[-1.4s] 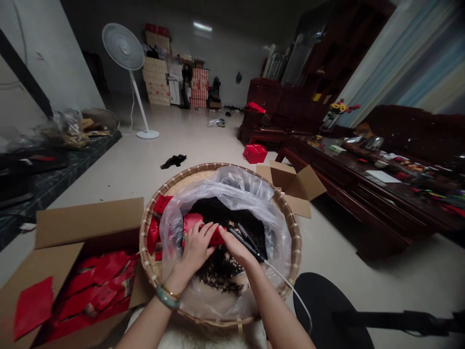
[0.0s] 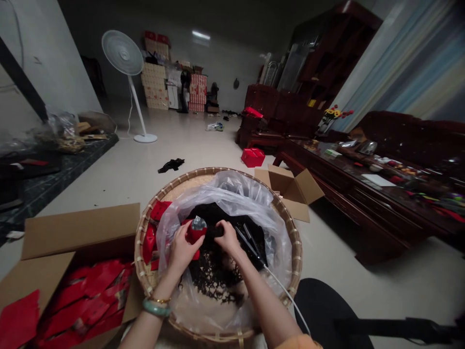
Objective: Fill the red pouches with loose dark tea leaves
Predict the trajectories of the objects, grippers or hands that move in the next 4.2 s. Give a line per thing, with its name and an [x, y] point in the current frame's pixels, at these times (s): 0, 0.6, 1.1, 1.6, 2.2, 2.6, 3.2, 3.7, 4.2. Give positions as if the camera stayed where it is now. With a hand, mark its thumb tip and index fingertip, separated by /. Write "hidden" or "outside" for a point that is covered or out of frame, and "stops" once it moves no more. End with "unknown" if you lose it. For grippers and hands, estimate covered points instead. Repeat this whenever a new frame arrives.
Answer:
red foil tea pouch: [195, 233] [198, 233] [198, 232] [198, 233] [202, 233] [207, 236] [220, 233] [221, 234] [215, 234]
handful of dark tea leaves: hidden hidden hidden [223, 242] [229, 237] [235, 232] [234, 219] [229, 226] hidden
left hand: [201, 234]/[194, 221] [204, 234]/[196, 220] [204, 234]/[196, 220] [204, 236]/[197, 221] [207, 236]/[200, 222] [212, 241]/[207, 225] [221, 240]/[217, 225] [220, 242]/[217, 225] [220, 239]/[215, 222]
right hand: [219, 239]/[216, 228] [215, 261]/[216, 235] [223, 259]/[223, 227] [223, 255]/[218, 242] [237, 225]/[231, 226] [244, 223]/[240, 223] [248, 209]/[237, 210] [244, 211]/[229, 212] [250, 211]/[239, 211]

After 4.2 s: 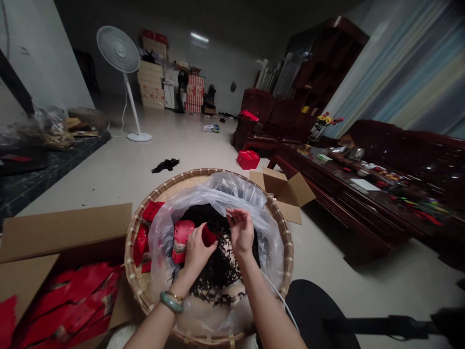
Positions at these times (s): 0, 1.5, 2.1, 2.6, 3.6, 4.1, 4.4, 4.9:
red foil tea pouch: [209, 236] [207, 243] [211, 253] [209, 262] [211, 249] [211, 247] [207, 245] [204, 245]
left hand: [214, 240]/[209, 224] [213, 245]/[211, 239] [216, 240]/[215, 245] [219, 245]/[217, 244] [217, 256]/[216, 244] [211, 250]/[217, 242] [211, 251]/[213, 241] [212, 248]/[211, 240]
right hand: [244, 213]/[233, 212] [218, 245]/[216, 236] [221, 237]/[220, 239] [218, 240]/[219, 243] [221, 242]/[218, 239] [217, 250]/[220, 250] [221, 243]/[217, 246] [229, 236]/[226, 230]

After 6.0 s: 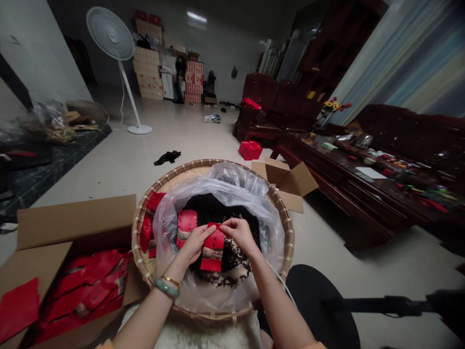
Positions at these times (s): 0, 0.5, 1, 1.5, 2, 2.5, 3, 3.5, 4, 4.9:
black corded heat sealer: [242, 228] [239, 228] [236, 225] [222, 230] [225, 229] [225, 228] [224, 229] [224, 229] [224, 229] [227, 227]
left hand: [219, 228]/[219, 231] [218, 233]/[217, 229] [223, 239]/[221, 234] [226, 242]/[223, 239] [215, 220]/[220, 223] [215, 220]/[220, 223] [216, 221]/[220, 227] [216, 222]/[220, 226] [216, 222]/[220, 227] [223, 242]/[222, 237]
right hand: [219, 227]/[220, 229] [240, 234]/[243, 221] [234, 235]/[231, 223] [225, 236]/[223, 229] [225, 235]/[222, 228] [220, 231]/[221, 229] [214, 228]/[223, 232] [215, 228]/[223, 232] [214, 230]/[223, 232] [224, 224]/[229, 230]

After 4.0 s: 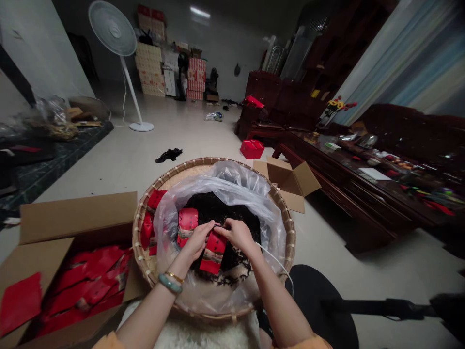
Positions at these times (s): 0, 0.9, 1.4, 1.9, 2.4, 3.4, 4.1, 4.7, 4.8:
red foil tea pouch: [214, 253] [214, 245] [213, 250] [213, 250] [210, 249] [164, 220] hidden hidden hidden
red foil tea pouch: hidden hidden hidden hidden [187, 224] hidden [188, 224] [203, 235] [203, 235]
black corded heat sealer: [225, 228] [228, 226] [227, 227] [227, 227] [246, 226] [249, 238] stops
left hand: [217, 222]/[221, 226] [224, 241]/[223, 237] [219, 221]/[221, 225] [218, 222]/[221, 225] [217, 228]/[214, 228] unknown
right hand: [215, 229]/[224, 232] [225, 223]/[230, 229] [222, 228]/[228, 231] [220, 229]/[227, 232] [237, 224]/[246, 224] [207, 212]/[203, 204] [225, 233]/[222, 227] [213, 224]/[212, 207] [213, 226]/[212, 210]

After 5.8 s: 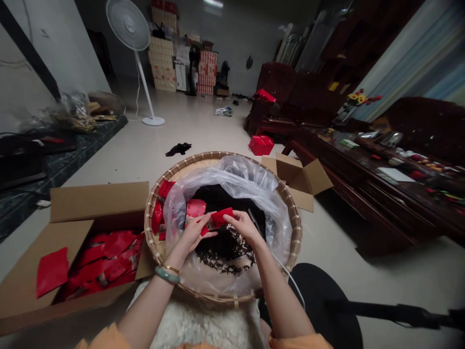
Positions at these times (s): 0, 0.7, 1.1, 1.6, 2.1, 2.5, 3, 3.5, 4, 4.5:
red foil tea pouch: [217, 220] [215, 227] [216, 223] [206, 214] [201, 213] [204, 212] [207, 215] [215, 219] [221, 219] [220, 218]
handful of dark tea leaves: hidden hidden hidden hidden hidden [216, 225] [232, 218] [241, 211] [232, 206] [228, 210]
left hand: [211, 214]/[216, 213] [207, 209]/[215, 215] [217, 232]/[222, 212] [211, 218]/[204, 204] [207, 216]/[199, 202] [208, 216]/[200, 202] [210, 217]/[203, 203] [217, 224]/[214, 209] [223, 226]/[220, 209] [222, 225]/[219, 210]
right hand: [223, 215]/[219, 215] [228, 215]/[216, 229] [224, 208]/[211, 221] [225, 262]/[230, 225] [202, 241]/[212, 215] [212, 238]/[209, 226] [235, 209]/[232, 208] [249, 204]/[246, 205] [245, 193]/[231, 196] [239, 197]/[232, 199]

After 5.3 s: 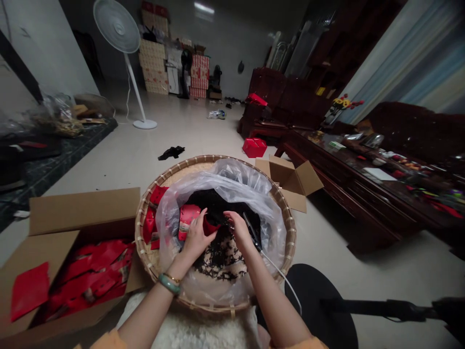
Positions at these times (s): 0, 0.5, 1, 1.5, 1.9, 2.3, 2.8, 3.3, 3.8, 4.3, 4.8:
red foil tea pouch: [210, 227] [210, 229] [211, 232] [213, 233] [212, 232] [213, 236] [211, 237] [217, 242] [217, 251] [212, 240] [212, 242]
black corded heat sealer: [252, 233] [252, 233] [252, 233] [252, 233] [252, 233] [252, 233] [252, 233] [247, 230] [245, 228] [243, 227] [250, 218]
left hand: [215, 229]/[207, 208] [216, 230]/[204, 205] [213, 233]/[204, 206] [216, 239]/[216, 225] [218, 240]/[215, 233] [219, 242]/[215, 236] [218, 245]/[216, 239] [225, 239]/[222, 230] [223, 231]/[222, 233] [221, 231]/[217, 228] [222, 234]/[219, 230]
right hand: [230, 213]/[227, 212] [226, 216]/[226, 211] [218, 232]/[217, 226] [222, 233]/[216, 232] [220, 239]/[220, 231] [221, 238]/[226, 235] [214, 240]/[211, 237] [225, 227]/[226, 228] [223, 229]/[224, 232] [241, 231]/[246, 219] [245, 224]/[246, 215]

